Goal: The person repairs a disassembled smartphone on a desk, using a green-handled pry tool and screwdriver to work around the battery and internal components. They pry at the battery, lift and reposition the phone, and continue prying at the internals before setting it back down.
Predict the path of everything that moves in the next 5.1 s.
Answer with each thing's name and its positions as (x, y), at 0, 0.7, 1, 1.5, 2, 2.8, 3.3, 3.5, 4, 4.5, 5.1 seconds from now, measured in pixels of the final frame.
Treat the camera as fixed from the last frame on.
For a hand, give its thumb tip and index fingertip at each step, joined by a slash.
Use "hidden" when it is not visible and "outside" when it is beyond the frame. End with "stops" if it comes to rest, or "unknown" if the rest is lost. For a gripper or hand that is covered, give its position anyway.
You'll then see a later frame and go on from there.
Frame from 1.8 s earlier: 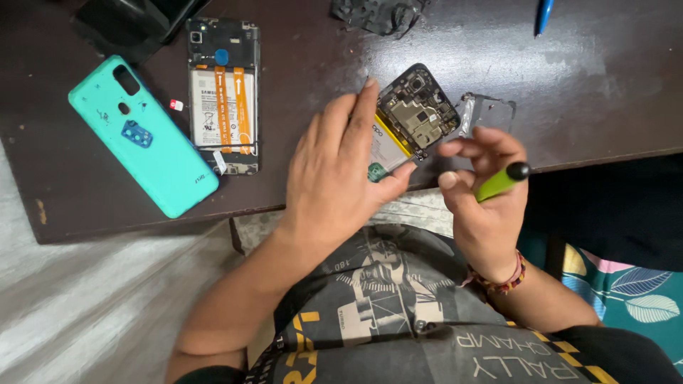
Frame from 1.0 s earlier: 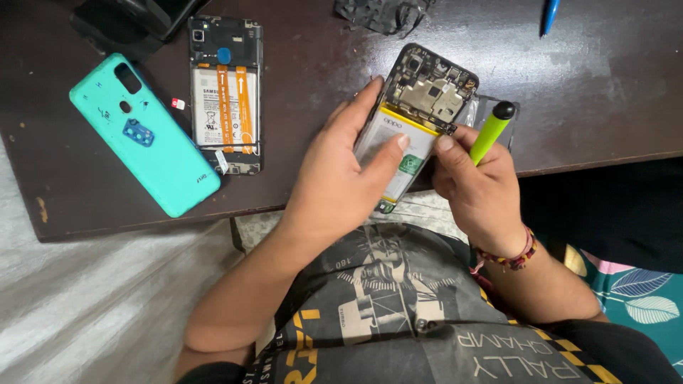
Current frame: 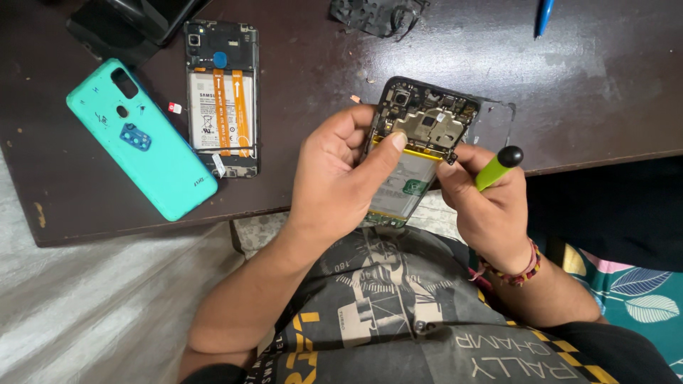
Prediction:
opened Oppo phone: (413, 151) (411, 152) (410, 153) (405, 164) (409, 164) (406, 164) (408, 160) (411, 157) (415, 155) (415, 154) (422, 152)
green-handled screwdriver: (497, 169) (501, 162) (499, 164) (494, 182) (499, 181) (495, 177) (500, 164) (512, 146) (512, 136) (512, 133) (522, 126)
left hand: (398, 140)/(401, 125) (397, 135)/(399, 125) (413, 151)/(399, 119) (415, 157)/(400, 127) (416, 158)/(401, 125) (411, 155)/(398, 126) (409, 150)/(398, 122) (399, 152)/(402, 120) (386, 146)/(407, 120) (383, 153)/(401, 116) (397, 159)/(415, 123)
right hand: (445, 165)/(432, 160) (448, 161)/(433, 157) (447, 163)/(434, 158) (438, 175)/(430, 166) (444, 173)/(434, 161) (440, 171)/(432, 161) (446, 164)/(434, 157) (455, 152)/(449, 165) (459, 144)/(448, 156) (459, 142)/(444, 151) (479, 136)/(468, 164)

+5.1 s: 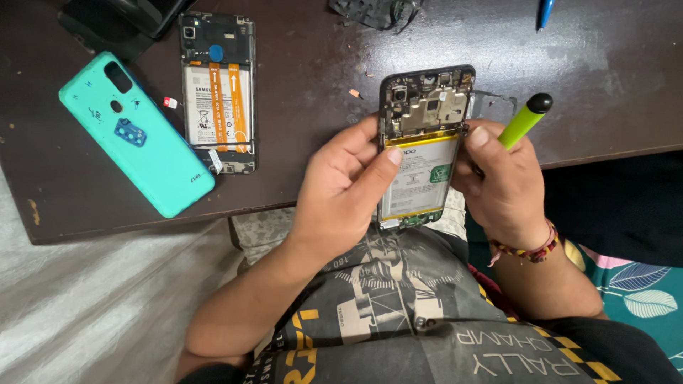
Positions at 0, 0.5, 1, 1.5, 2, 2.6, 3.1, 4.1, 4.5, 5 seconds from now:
opened Oppo phone: (422, 147) (429, 156) (431, 155) (437, 160) (432, 157) (434, 160) (430, 160) (361, 118) (349, 123) (353, 131)
green-handled screwdriver: (523, 121) (522, 130) (521, 131) (526, 129) (524, 129) (517, 128) (515, 126) (515, 132) (427, 175) (428, 161)
left hand: (397, 155)/(415, 117) (405, 166)/(422, 131) (410, 169)/(425, 134) (416, 176)/(429, 135) (413, 171)/(431, 136) (416, 174)/(432, 133) (413, 171)/(426, 135) (334, 133)/(324, 105) (326, 144)/(311, 123) (324, 160)/(309, 130)
right hand: (479, 131)/(468, 159) (452, 143)/(445, 136) (454, 149)/(446, 134) (460, 151)/(450, 133) (463, 146)/(450, 134) (458, 145)/(449, 135) (452, 143)/(443, 135) (464, 143)/(461, 118) (392, 197)/(441, 101) (402, 183)/(419, 105)

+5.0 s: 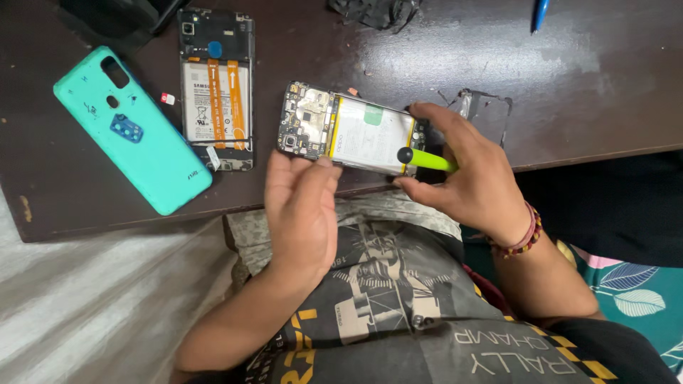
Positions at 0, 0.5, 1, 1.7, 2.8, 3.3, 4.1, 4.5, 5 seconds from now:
opened Oppo phone: (352, 130) (358, 150) (356, 152) (356, 154) (361, 150) stops
left hand: (323, 159)/(308, 128) (297, 144)/(268, 99) (312, 143)/(293, 111) (330, 201)/(291, 124) (340, 197)/(312, 138) (340, 198)/(309, 137) (331, 209)/(296, 142) (329, 210)/(285, 139) (333, 207)/(294, 132)
right hand: (400, 182)/(417, 105) (414, 182)/(415, 114) (415, 184)/(409, 124) (415, 185)/(406, 139) (418, 184)/(406, 142) (418, 182)/(406, 142) (417, 180)/(408, 140) stops

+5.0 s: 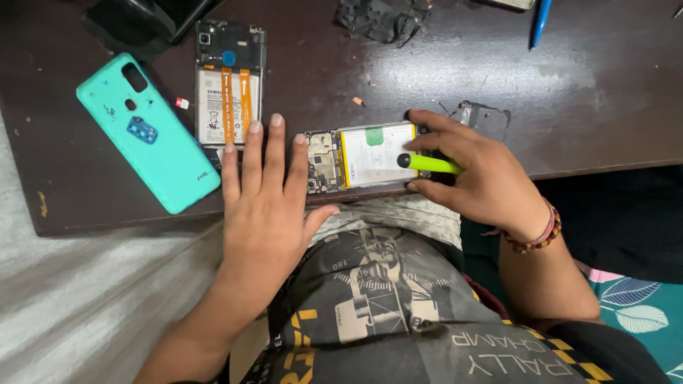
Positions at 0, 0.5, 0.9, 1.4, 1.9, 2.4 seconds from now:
green-handled screwdriver: (429, 163) (446, 30) (462, 37) (491, 21) (487, 39) (510, 54)
small black phone part: hidden hidden hidden (472, 26) (481, 56) (472, 62)
right hand: (417, 189)/(409, 145) (446, 44)/outside (455, 54)/(466, 30) (468, 56)/(488, 16) (479, 67)/(491, 33) (496, 73)/(501, 56)

